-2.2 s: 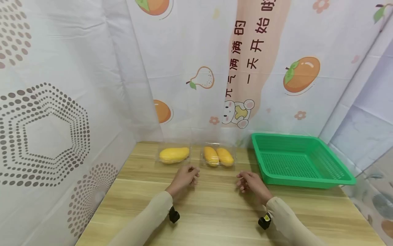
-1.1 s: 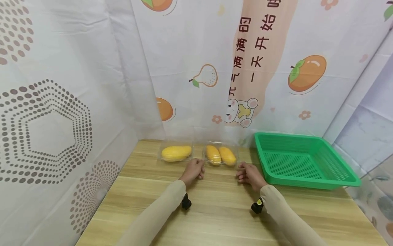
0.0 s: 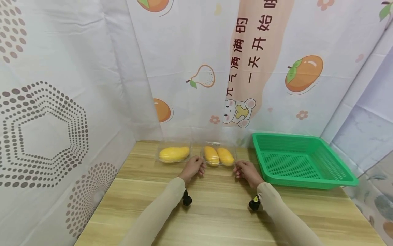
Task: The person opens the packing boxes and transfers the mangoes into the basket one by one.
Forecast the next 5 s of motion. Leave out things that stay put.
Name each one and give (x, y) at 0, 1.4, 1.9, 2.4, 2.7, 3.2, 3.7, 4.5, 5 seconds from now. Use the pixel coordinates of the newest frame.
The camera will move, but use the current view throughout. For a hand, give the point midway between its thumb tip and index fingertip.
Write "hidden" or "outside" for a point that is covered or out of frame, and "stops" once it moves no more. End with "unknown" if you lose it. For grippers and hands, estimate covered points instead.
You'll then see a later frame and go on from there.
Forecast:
clear plastic clamshell box: (219, 155) (219, 170) (217, 183) (217, 191) stops
yellow mango: (225, 156) (226, 171) (225, 184) (225, 193) stops
yellow mango: (211, 156) (210, 171) (208, 183) (207, 192) (208, 195) (208, 196) (206, 194) stops
left hand: (202, 162) (200, 180) (196, 195) (194, 206) (195, 209) (195, 210) stops
right hand: (235, 165) (237, 182) (238, 199) (239, 208) (240, 211) (240, 212) (244, 207) (202, 217) (199, 213)

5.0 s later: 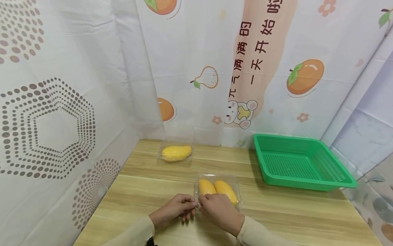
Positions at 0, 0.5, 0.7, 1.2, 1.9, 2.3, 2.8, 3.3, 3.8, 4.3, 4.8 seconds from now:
right hand: (201, 210) (203, 209) (204, 209) (201, 210) (198, 208) (198, 208) (199, 209) (200, 206) (205, 205) (212, 205) (213, 206)

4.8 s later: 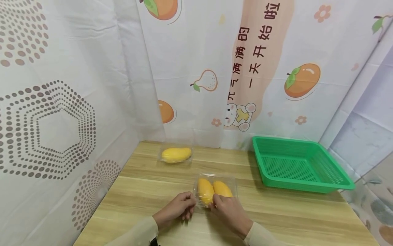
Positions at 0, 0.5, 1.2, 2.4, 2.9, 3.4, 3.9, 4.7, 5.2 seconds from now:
right hand: (212, 207) (224, 207) (226, 207) (229, 201) (232, 192) (238, 175) (238, 169) (234, 171) (233, 174)

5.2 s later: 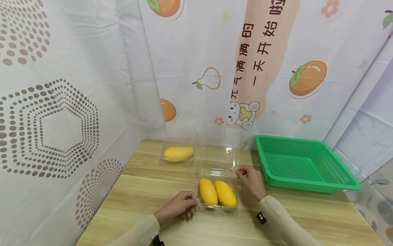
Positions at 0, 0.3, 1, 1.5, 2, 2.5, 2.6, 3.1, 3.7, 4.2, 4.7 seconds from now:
yellow mango: (226, 194) (226, 194) (226, 194) (226, 194) (226, 194) (225, 193) (225, 193) (223, 192) (223, 190) (224, 187) (224, 184)
right hand: (236, 174) (236, 175) (236, 177) (237, 179) (229, 188) (223, 196) (223, 196) (223, 200) (223, 196) (224, 190) (226, 188)

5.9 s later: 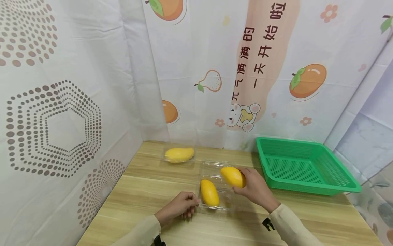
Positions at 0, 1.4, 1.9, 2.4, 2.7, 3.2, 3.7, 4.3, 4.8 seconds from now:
yellow mango: (233, 177) (248, 167) (253, 164) (259, 162) (263, 162) (270, 161) (277, 163) (279, 166) (278, 167)
right hand: (234, 180) (250, 171) (254, 168) (260, 165) (263, 165) (270, 165) (277, 166) (281, 169) (280, 175)

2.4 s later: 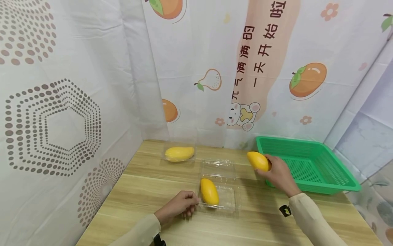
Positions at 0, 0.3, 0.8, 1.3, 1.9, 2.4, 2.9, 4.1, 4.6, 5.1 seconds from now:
yellow mango: (259, 161) (262, 161) (269, 161) (276, 162) (279, 165) (278, 166) (276, 168) (275, 171) stops
right hand: (260, 164) (263, 164) (270, 164) (276, 165) (280, 168) (279, 174) (278, 176) (278, 170) (275, 166) (266, 162)

